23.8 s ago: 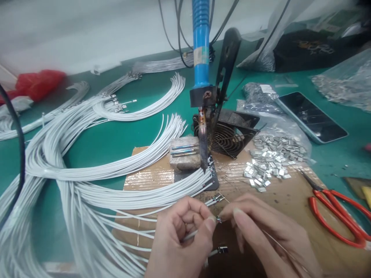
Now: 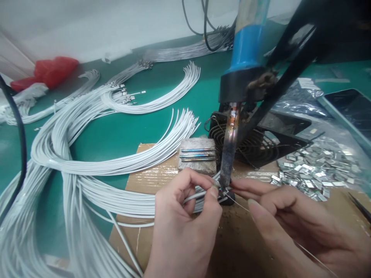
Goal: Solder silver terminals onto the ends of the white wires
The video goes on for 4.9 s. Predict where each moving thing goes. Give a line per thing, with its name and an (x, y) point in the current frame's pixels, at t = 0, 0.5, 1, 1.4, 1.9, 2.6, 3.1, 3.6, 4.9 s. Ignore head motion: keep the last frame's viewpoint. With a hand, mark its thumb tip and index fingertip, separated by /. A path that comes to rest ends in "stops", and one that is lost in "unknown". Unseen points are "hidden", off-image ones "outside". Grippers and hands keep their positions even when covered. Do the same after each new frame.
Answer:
thin solder wire: hidden hidden (284, 234) (293, 241) stops

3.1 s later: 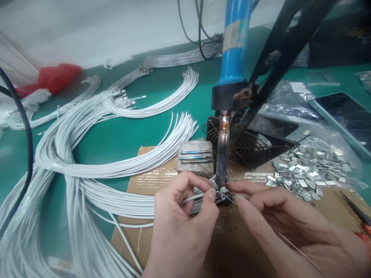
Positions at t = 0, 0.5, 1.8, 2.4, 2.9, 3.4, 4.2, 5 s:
right hand: (232, 196)/(245, 216) (231, 195)/(244, 217) (233, 196)/(245, 216) (231, 200)/(239, 215) (233, 201)/(242, 217) (231, 198)/(243, 219) (230, 199)/(240, 215) (233, 204)/(237, 215)

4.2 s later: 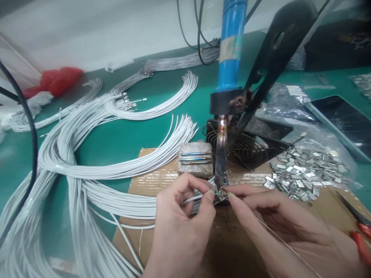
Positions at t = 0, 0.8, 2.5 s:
white wire: (194, 198) (194, 199) (201, 238)
small silver terminal: (222, 193) (222, 193) (227, 216)
thin solder wire: (275, 234) (275, 234) (292, 261)
left hand: (214, 194)/(212, 199) (215, 194)/(213, 199) (228, 225)/(220, 235)
right hand: (229, 198)/(238, 214) (232, 203)/(236, 214) (229, 205)/(225, 223)

